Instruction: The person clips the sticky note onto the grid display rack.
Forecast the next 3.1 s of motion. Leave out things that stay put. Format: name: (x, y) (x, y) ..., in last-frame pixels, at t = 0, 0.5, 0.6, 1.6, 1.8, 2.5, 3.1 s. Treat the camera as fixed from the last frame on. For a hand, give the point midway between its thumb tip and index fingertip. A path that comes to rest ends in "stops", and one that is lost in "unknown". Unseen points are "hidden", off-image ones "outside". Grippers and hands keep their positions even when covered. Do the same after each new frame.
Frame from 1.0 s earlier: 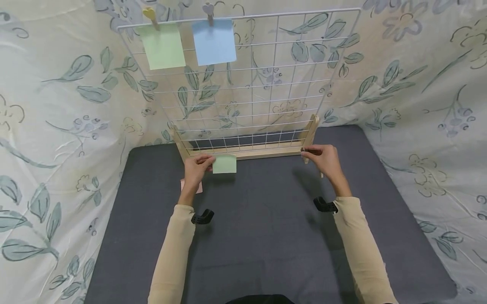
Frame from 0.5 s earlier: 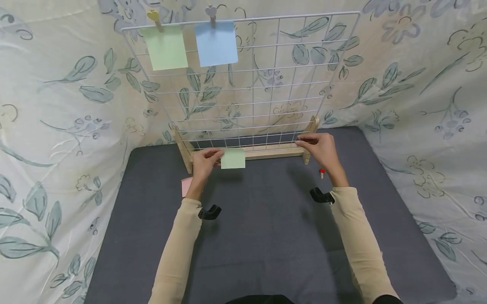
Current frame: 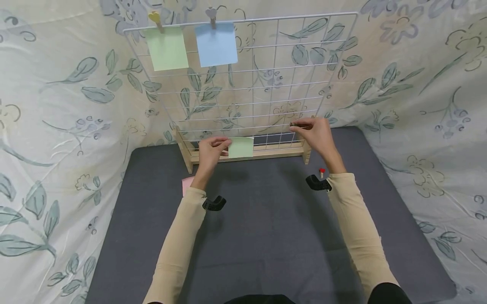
light green sticky note: (240, 147) (248, 136) (250, 131) (256, 95) (260, 87) (265, 54) (265, 48)
green heart clothespin: (291, 126) (290, 111) (289, 108) (282, 76) (282, 71) (288, 22) (272, 10)
left hand: (232, 140) (238, 127) (239, 123) (243, 87) (245, 79) (252, 43) (252, 36)
right hand: (293, 125) (290, 111) (290, 107) (284, 74) (284, 69) (290, 14) outside

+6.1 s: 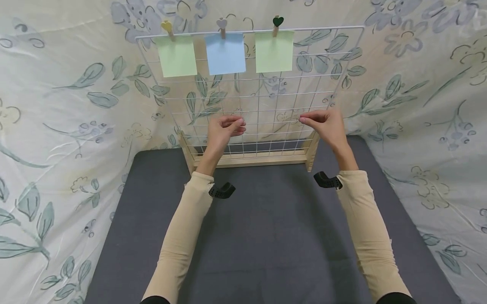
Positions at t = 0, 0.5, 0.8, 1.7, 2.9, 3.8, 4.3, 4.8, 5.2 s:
pink sticky note: (196, 186) (196, 186) (196, 186) (196, 186) (194, 179) (195, 183) (208, 180) (231, 178) (247, 172)
red heart clothespin: (324, 181) (324, 181) (324, 181) (324, 181) (321, 180) (319, 180) (317, 183) (316, 169) (316, 159)
left hand: (244, 119) (233, 148) (227, 160) (195, 180) (187, 185) (187, 189) (198, 186) (219, 178) (234, 169)
right hand: (303, 118) (307, 144) (310, 155) (328, 174) (327, 177) (321, 179) (318, 183) (318, 170) (317, 160)

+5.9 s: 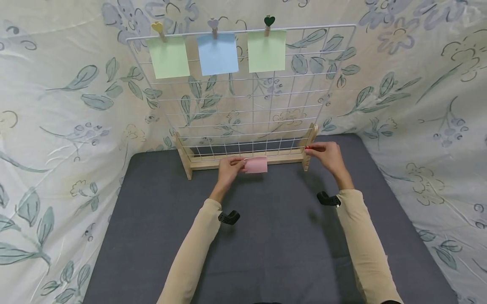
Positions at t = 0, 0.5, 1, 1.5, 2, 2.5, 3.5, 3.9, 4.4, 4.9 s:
pink sticky note: (256, 165) (270, 154) (288, 134) (301, 115) (316, 84) (318, 62) (315, 52) stops
red heart clothespin: (307, 149) (307, 136) (312, 116) (324, 88) (336, 59) (339, 19) (324, 19) stops
left hand: (247, 160) (263, 148) (280, 125) (292, 105) (304, 72) (305, 47) (303, 36) (304, 34) (305, 34) (303, 47)
right hand: (308, 149) (308, 135) (314, 114) (327, 85) (336, 54) (341, 11) (327, 10) (324, 13) (324, 15) (339, 16)

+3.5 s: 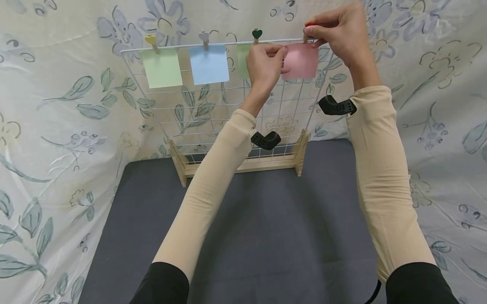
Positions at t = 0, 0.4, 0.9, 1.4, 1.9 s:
left hand: (289, 47) (290, 45) (291, 46) (290, 57) (283, 85)
right hand: (310, 23) (308, 26) (308, 28) (321, 29) (306, 81)

